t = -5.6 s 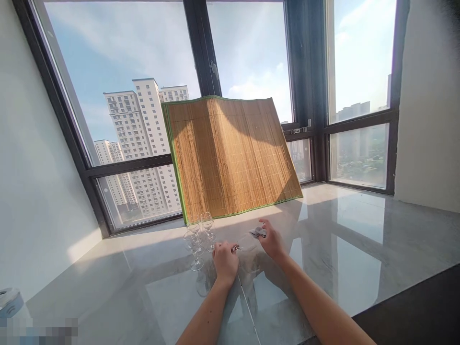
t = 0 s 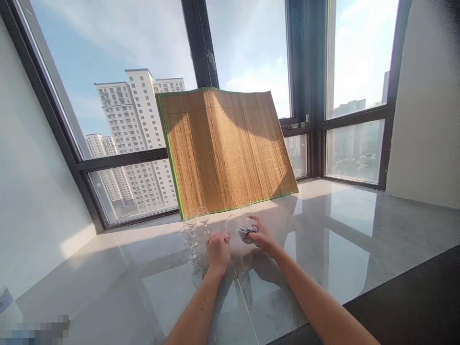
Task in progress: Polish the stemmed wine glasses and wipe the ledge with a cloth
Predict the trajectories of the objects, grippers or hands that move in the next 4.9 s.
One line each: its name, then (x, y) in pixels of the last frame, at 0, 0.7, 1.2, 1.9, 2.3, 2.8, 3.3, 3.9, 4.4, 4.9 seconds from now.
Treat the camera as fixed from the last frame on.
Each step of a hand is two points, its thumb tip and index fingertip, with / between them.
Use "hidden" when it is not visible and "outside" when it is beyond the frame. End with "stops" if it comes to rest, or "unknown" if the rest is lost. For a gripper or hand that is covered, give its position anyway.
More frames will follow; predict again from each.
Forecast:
clear stemmed wine glass: (230, 229) (230, 238) (235, 238) (230, 232) (232, 233) (234, 234) (240, 231) (251, 221) (251, 219) (252, 216)
left hand: (227, 237)/(228, 237) (224, 240)/(231, 239) (230, 241)/(236, 239) (237, 238)/(239, 243) (240, 238)/(241, 247) (239, 240)/(243, 246) (237, 243)/(245, 244) (216, 231)/(220, 222) (193, 237)/(174, 231) (203, 239)/(195, 236)
right hand: (248, 236)/(248, 218) (253, 235)/(249, 220) (253, 228)/(254, 216) (250, 232)/(248, 219) (249, 236)/(248, 222) (249, 242)/(244, 226) (246, 245)/(242, 227) (252, 234)/(253, 222) stops

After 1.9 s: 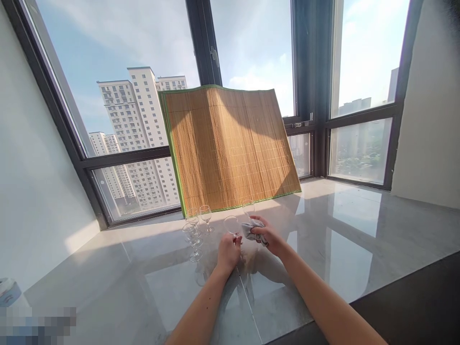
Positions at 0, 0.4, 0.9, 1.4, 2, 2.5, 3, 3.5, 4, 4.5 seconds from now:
grey-white cloth: (252, 231) (249, 236) (249, 236) (247, 239) (255, 229) (255, 227) (256, 227) (257, 228) (257, 223) (239, 230)
clear stemmed wine glass: (233, 231) (234, 232) (237, 232) (243, 230) (254, 220) (254, 218) stops
clear stemmed wine glass: (190, 241) (190, 241) (190, 241) (190, 241) (190, 241) (190, 241) (195, 235) (222, 233) (225, 232) (219, 228)
left hand: (239, 236)/(241, 241) (242, 237)/(243, 246) (241, 238)/(245, 245) (239, 242)/(247, 243) (219, 229)/(223, 220) (196, 235)/(177, 229) (205, 237)/(197, 234) (229, 239)/(225, 233) (229, 237)/(225, 231) (222, 234)/(218, 227)
right hand: (253, 231)/(250, 218) (252, 235)/(250, 221) (251, 241)/(247, 224) (248, 244)/(244, 226) (254, 233)/(256, 221) (253, 232)/(255, 219) (253, 231)/(257, 218) (255, 232)/(259, 219) (256, 224)/(263, 212) (244, 238)/(239, 218)

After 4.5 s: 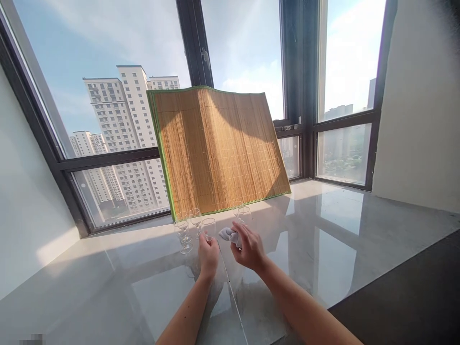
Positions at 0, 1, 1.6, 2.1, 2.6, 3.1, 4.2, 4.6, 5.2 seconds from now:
grey-white cloth: (229, 235) (225, 241) (233, 233) (235, 233) (235, 237) (237, 232) (255, 220) (267, 216) (270, 216)
clear stemmed wine glass: (209, 232) (211, 233) (219, 232) (224, 240) (225, 239) (225, 238) (223, 233) (237, 240) (255, 244)
left hand: (212, 239)/(209, 231) (219, 241)/(211, 232) (217, 240)/(215, 230) (220, 248)/(228, 241) (218, 245)/(225, 241) (220, 247)/(227, 242) (230, 237)/(229, 238) (242, 251)/(242, 244) (253, 265)/(256, 254)
right hand: (234, 242)/(229, 222) (233, 248)/(228, 235) (238, 238)/(233, 221) (241, 237)/(234, 223) (240, 241)/(233, 228) (237, 234)/(240, 218) (253, 221)/(258, 209) (264, 216)/(274, 210) (266, 216)/(277, 210)

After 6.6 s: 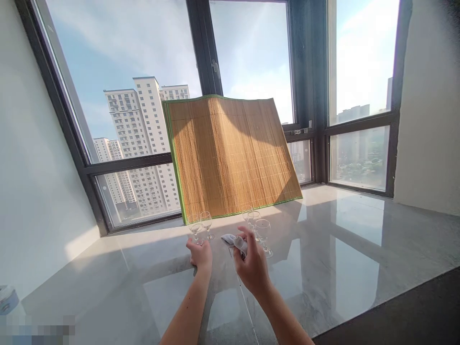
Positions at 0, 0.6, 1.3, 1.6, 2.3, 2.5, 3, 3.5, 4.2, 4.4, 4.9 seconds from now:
grey-white cloth: (235, 243) (236, 248) (243, 245) (243, 245) (251, 241) (247, 242) (261, 230) (277, 225) (275, 228) (265, 231) (252, 240)
clear stemmed wine glass: (197, 238) (228, 244) (233, 243) (233, 244) (231, 235) (225, 234) (227, 236) (237, 238) (237, 226) stops
left hand: (204, 242)/(195, 238) (227, 250)/(232, 236) (224, 246)/(233, 236) (225, 248)/(236, 239) (241, 239)/(241, 247) (235, 236)/(238, 244) (233, 242)/(230, 252) (240, 250)/(240, 248) (230, 246)/(227, 242) (208, 239)/(208, 238) unknown
right hand: (240, 248)/(238, 230) (246, 252)/(236, 236) (252, 249)/(245, 234) (247, 249)/(244, 233) (253, 241)/(254, 228) (254, 246)/(250, 232) (259, 232)/(264, 221) (273, 226)/(279, 217) (270, 228)/(275, 220) (262, 232)/(265, 225) (251, 242)/(252, 233)

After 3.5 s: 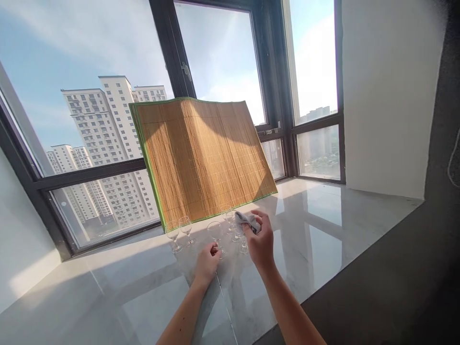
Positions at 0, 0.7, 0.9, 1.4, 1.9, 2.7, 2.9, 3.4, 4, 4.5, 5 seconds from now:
grey-white cloth: (249, 221) (247, 225) (239, 228) (228, 239) (227, 240) (227, 237) (226, 238) (226, 239) (225, 239) (226, 239) (223, 246)
clear stemmed wine glass: (215, 239) (214, 228) stops
clear stemmed wine glass: (186, 229) (186, 229) (186, 229) (186, 229) (186, 229) (190, 230) (190, 230) (190, 232) (208, 235) (211, 246) (215, 248)
left hand: (220, 250)/(221, 248) (211, 247)/(209, 244) (189, 245)/(189, 243) unknown
right hand: (245, 222)/(251, 214) (243, 224)/(247, 217) (236, 230)/(239, 222) (226, 241)/(227, 232) (225, 242)/(225, 235) (226, 239)/(225, 232) (225, 240)/(225, 232) (225, 240)/(225, 233) (230, 244)/(226, 232) (232, 244)/(225, 230) (225, 249)/(223, 231)

